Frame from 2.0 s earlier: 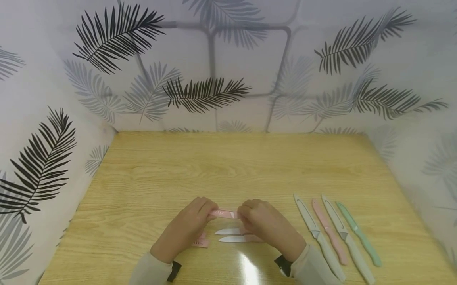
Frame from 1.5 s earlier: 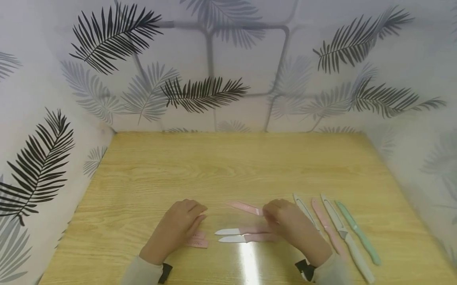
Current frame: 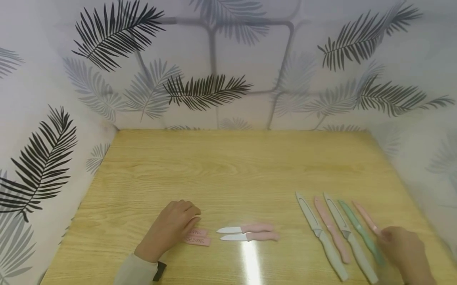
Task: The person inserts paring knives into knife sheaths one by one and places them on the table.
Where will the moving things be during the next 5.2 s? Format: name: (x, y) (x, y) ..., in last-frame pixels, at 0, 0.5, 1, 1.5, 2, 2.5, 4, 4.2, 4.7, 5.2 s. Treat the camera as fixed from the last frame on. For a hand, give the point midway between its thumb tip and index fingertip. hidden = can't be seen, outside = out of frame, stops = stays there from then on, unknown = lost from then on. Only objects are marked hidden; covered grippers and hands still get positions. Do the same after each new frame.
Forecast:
pink knife sheath: (196, 232) (196, 232) (196, 232) (196, 232) (198, 226) (197, 223) (199, 202) stops
left hand: (204, 211) (202, 212) (199, 215) (198, 220) (202, 214) (198, 216) (200, 199) stops
right hand: (370, 228) (368, 228) (364, 217) (354, 215) (345, 215) (295, 202) (250, 227) (249, 225) (255, 221) (255, 221)

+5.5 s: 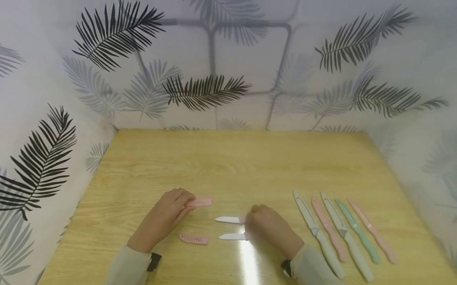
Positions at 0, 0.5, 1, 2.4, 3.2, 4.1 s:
pink knife sheath: (197, 203) (202, 207) (203, 208) (204, 209) (213, 211) (218, 213)
left hand: (199, 200) (203, 202) (204, 203) (204, 205) (213, 207) (216, 208)

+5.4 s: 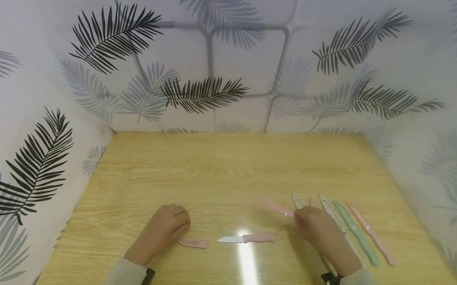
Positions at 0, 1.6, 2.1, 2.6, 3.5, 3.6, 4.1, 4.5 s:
pink-handled paring knife with white blade: (291, 215) (385, 236) stops
pink knife sheath: (273, 206) (371, 217) stops
left hand: (194, 218) (194, 218) (192, 217) (193, 218) (192, 233) stops
right hand: (292, 216) (376, 230) (376, 232) (376, 229) (337, 224) (332, 227) (319, 228) (317, 229)

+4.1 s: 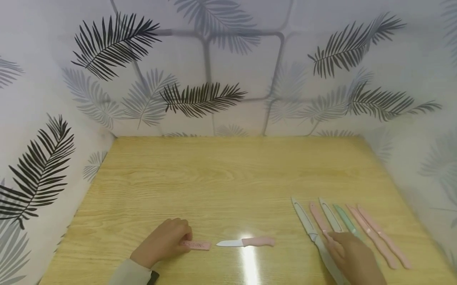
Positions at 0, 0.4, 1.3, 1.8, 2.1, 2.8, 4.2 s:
pink-handled paring knife with white blade: (246, 242) (246, 242) (246, 242) (246, 242) (247, 242) (247, 236) (246, 224)
pink knife sheath: (196, 245) (195, 244) (202, 220) (202, 214) (202, 214) (203, 215) (209, 217)
left hand: (193, 236) (193, 234) (199, 215) (198, 211) (199, 211) (200, 211) (205, 212)
right hand: (319, 231) (316, 232) (257, 233) (249, 236) (252, 235) (252, 232) (250, 221)

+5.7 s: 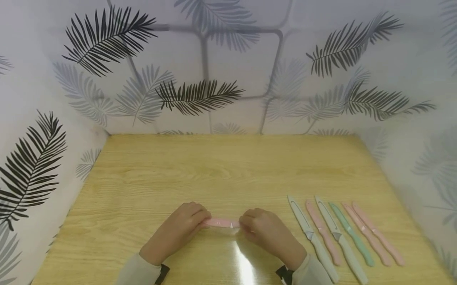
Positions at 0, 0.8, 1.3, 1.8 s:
pink-handled paring knife with white blade: (237, 225) (278, 212) (365, 219) hidden
pink knife sheath: (217, 222) (260, 204) (348, 205) hidden
left hand: (212, 216) (202, 212) (198, 215) unknown
right hand: (245, 221) (281, 212) (355, 218) unknown

